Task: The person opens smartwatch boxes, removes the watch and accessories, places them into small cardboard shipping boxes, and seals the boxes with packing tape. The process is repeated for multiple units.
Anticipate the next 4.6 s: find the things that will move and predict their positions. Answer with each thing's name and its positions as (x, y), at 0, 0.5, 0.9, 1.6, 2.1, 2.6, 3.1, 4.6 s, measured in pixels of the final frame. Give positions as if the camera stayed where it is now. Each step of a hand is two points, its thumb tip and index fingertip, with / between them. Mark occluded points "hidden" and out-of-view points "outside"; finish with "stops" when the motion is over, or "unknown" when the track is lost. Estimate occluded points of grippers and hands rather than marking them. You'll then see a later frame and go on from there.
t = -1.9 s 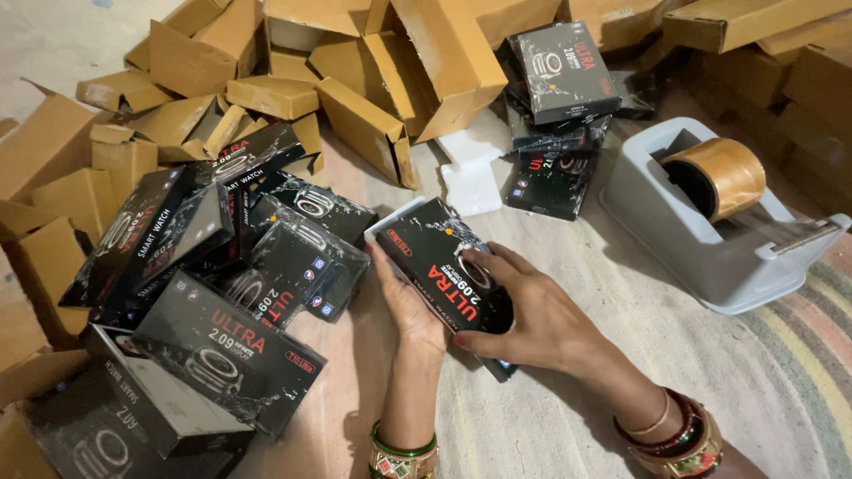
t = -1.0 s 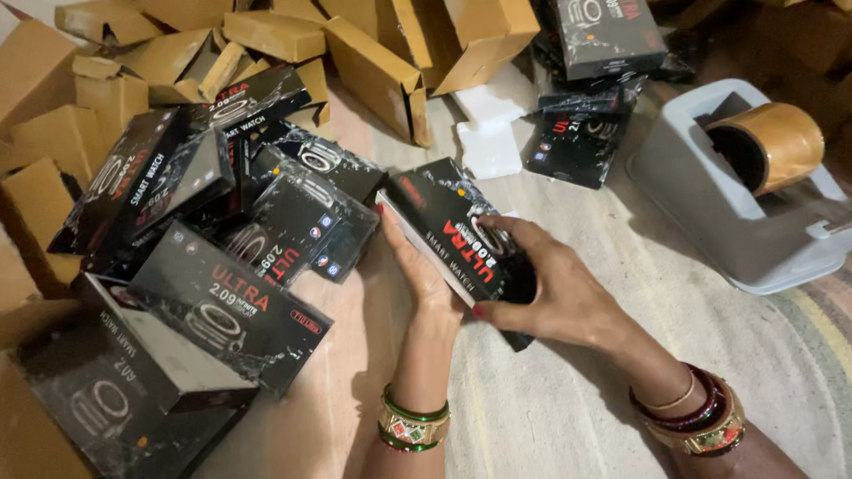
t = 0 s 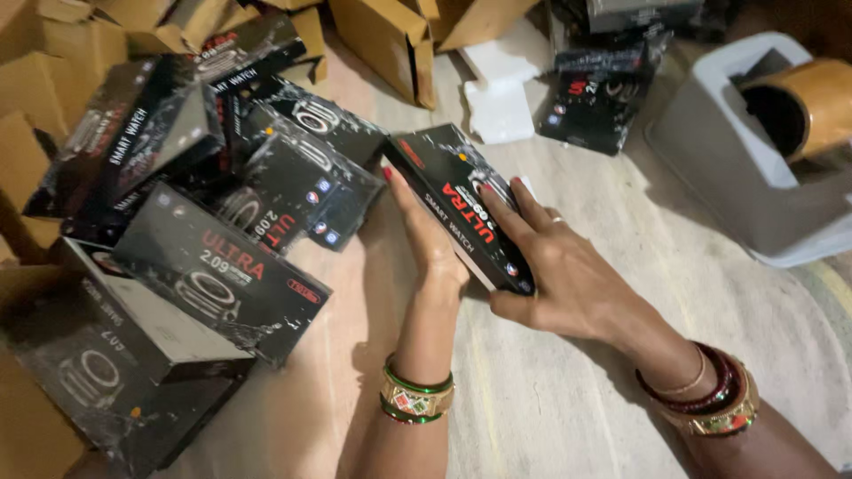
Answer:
black smartwatch box (lid): (463, 213) (487, 218) (510, 200) (547, 183) (496, 209) (522, 164) (529, 162) (599, 104)
left hand: (383, 174)/(433, 143) (433, 182)/(408, 165) (429, 176)/(417, 165) (425, 159)/(413, 145) (418, 148)/(470, 142) (476, 182)/(483, 143) (498, 190)/(488, 138) (419, 169)/(452, 139)
right hand: (502, 308)/(492, 183) (536, 306)/(502, 190) (582, 198)/(587, 152) (637, 153)/(622, 152) (529, 281)/(518, 189) (542, 250)/(540, 156) (549, 239)/(545, 154) (583, 198)/(608, 122)

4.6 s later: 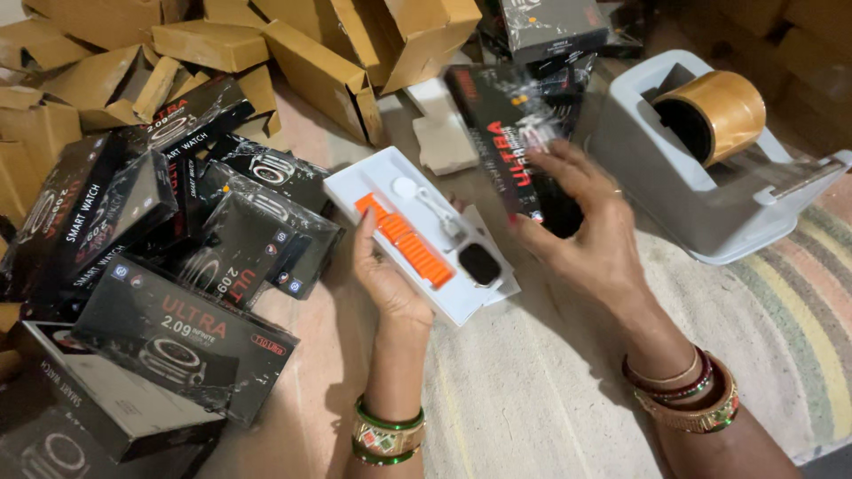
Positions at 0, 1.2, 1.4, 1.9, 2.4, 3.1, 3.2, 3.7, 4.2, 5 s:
black smartwatch box (lid): (516, 146) (538, 164) (538, 164) (419, 211) (406, 232) (415, 246) (412, 243) (428, 231) (538, 121) (588, 79)
white tray with orange-strap smartwatch: (419, 237) (418, 238) (419, 236) (405, 243) (403, 242) hidden hidden hidden hidden hidden
white paper leaflet: (493, 259) (423, 239) (419, 242) hidden hidden hidden hidden hidden hidden hidden
small brown cardboard shipping box: (324, 82) (324, 82) (324, 82) (324, 82) (324, 82) (324, 82) (324, 82) (324, 82) (324, 82) (399, 125)
left hand: (366, 215)/(397, 182) (369, 215)/(424, 168) (359, 221)/(411, 176) (348, 219)/(380, 184) (343, 221)/(384, 177) (342, 207)/(348, 204) (343, 207)/(352, 201) (328, 224)/(333, 206) (413, 160)/(371, 139) (453, 158)/(452, 165)
right hand: (518, 230)/(531, 160) (459, 291)/(451, 222) (515, 211)/(557, 149) (470, 278)/(461, 193) (439, 326)/(433, 210) (464, 329)/(426, 226) (461, 328)/(425, 233) (499, 231)/(498, 189) (601, 152)/(626, 114) (664, 135)/(701, 90)

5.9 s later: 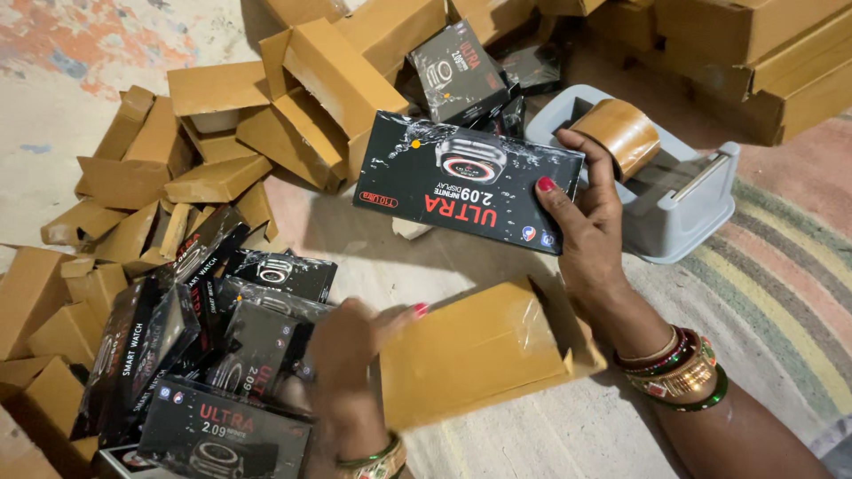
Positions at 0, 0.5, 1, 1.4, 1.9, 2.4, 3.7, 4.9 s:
black smartwatch box (lid): (469, 182) (464, 184) (465, 199) (467, 205) (487, 218) (509, 244) (475, 283) hidden
small brown cardboard shipping box: (477, 353) (464, 360) (396, 367) (395, 366) (391, 368) (391, 371) (384, 375) (397, 362)
left hand: (431, 324)/(385, 325) (544, 390)/(524, 294) (443, 291)/(440, 288) (476, 321)/(437, 277) (488, 321)/(435, 274) (491, 333)/(427, 283) (488, 364)/(412, 271) (487, 323)/(440, 273)
right hand: (542, 186)/(562, 135) (538, 190)/(558, 138) (529, 191)/(555, 136) (529, 194)/(550, 143) (552, 198)/(564, 134) (560, 215)/(562, 148) (501, 235)/(514, 219) (477, 279)/(469, 255)

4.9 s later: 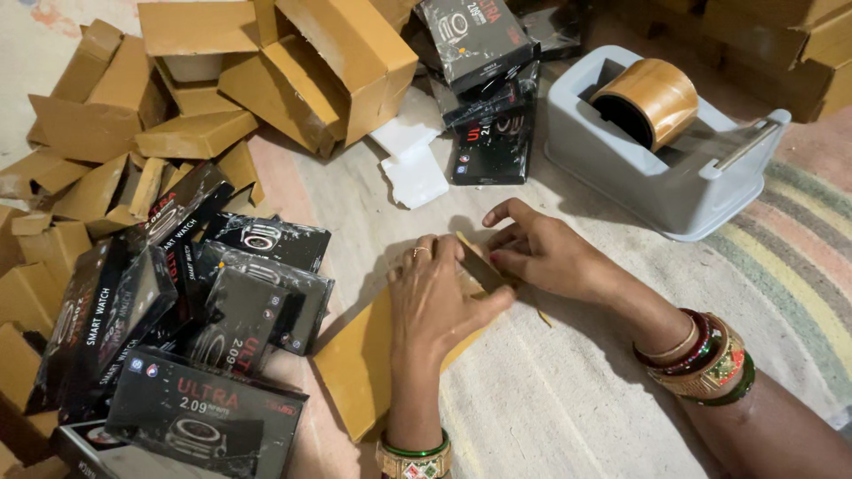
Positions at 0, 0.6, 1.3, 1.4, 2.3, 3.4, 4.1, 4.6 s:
small brown cardboard shipping box: (406, 339) (408, 338) (403, 340) (403, 335) (432, 313) stops
strip of clear packing tape: hidden hidden hidden hidden (728, 133) (777, 161) (503, 261) (500, 264)
left hand: (507, 302)/(456, 247) (490, 353)/(427, 235) (487, 342)/(462, 258) (494, 335)/(471, 250) (525, 317)/(515, 249) (527, 312)/(513, 239) (524, 316)/(484, 222) (517, 318)/(488, 230)
right hand: (498, 254)/(488, 228) (481, 278)/(480, 253) (500, 260)/(492, 239) (553, 235)/(551, 211) (778, 126)/(789, 133) (791, 190)/(799, 182) (532, 262)/(534, 245) (520, 260)/(547, 187)

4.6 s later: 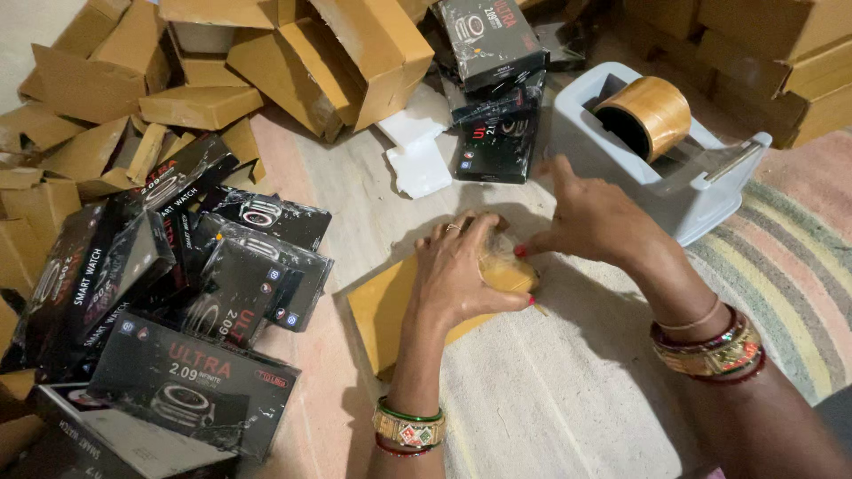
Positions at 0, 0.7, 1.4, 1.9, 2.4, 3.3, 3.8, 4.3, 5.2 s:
small brown cardboard shipping box: (437, 293) (435, 295) (434, 290) (424, 263) (443, 263) (461, 255) (445, 262) (431, 217) (423, 248)
strip of clear packing tape: (503, 253) (490, 258) (483, 248) (498, 230) hidden hidden hidden hidden hidden
left hand: (516, 305)/(494, 220) (493, 291)/(488, 204) (487, 316)/(421, 214) (376, 268)/(346, 286) (386, 240)/(340, 236) (430, 260)/(379, 233) (429, 265)/(357, 232) (296, 260)/(293, 246) (388, 239)/(376, 230)
right hand: (524, 250)/(553, 184) (494, 286)/(496, 233) (497, 282)/(489, 229) (518, 243)/(518, 182) (516, 229)/(513, 195) (438, 288)/(430, 235) (501, 238)/(510, 194) (548, 191)/(551, 141) (439, 245)/(449, 191)

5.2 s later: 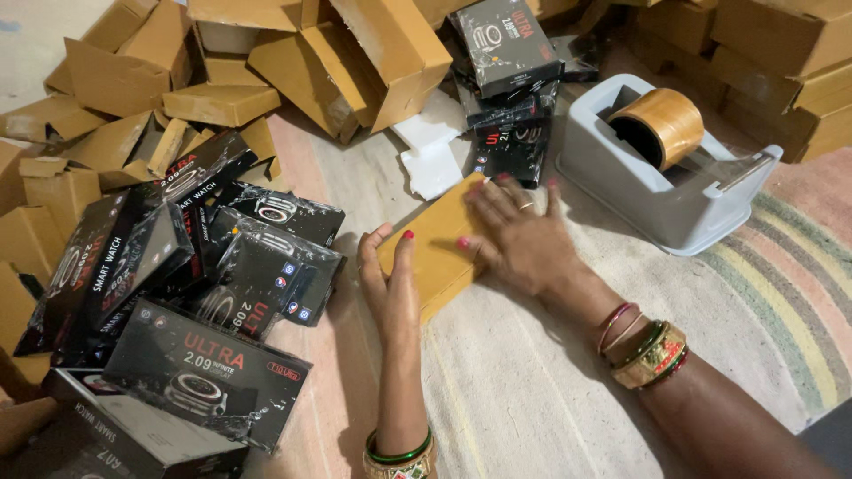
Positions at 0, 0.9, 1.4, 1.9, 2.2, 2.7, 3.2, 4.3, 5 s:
small brown cardboard shipping box: (439, 247) (471, 227) (555, 114) outside hidden hidden hidden hidden hidden
black smartwatch box: (510, 149) (510, 149) (510, 149) (510, 149) (498, 150) (499, 142) (473, 223) (413, 236) (429, 232)
left hand: (406, 237)/(392, 228) (381, 247)/(363, 223) (385, 244)/(381, 220) (399, 248)/(397, 227) (406, 244)/(403, 228) (413, 240)/(411, 229) (400, 237)/(399, 222) (366, 241)/(399, 225) (408, 242)/(411, 227)
right hand: (456, 245)/(467, 193) (528, 201)/(536, 169) unknown

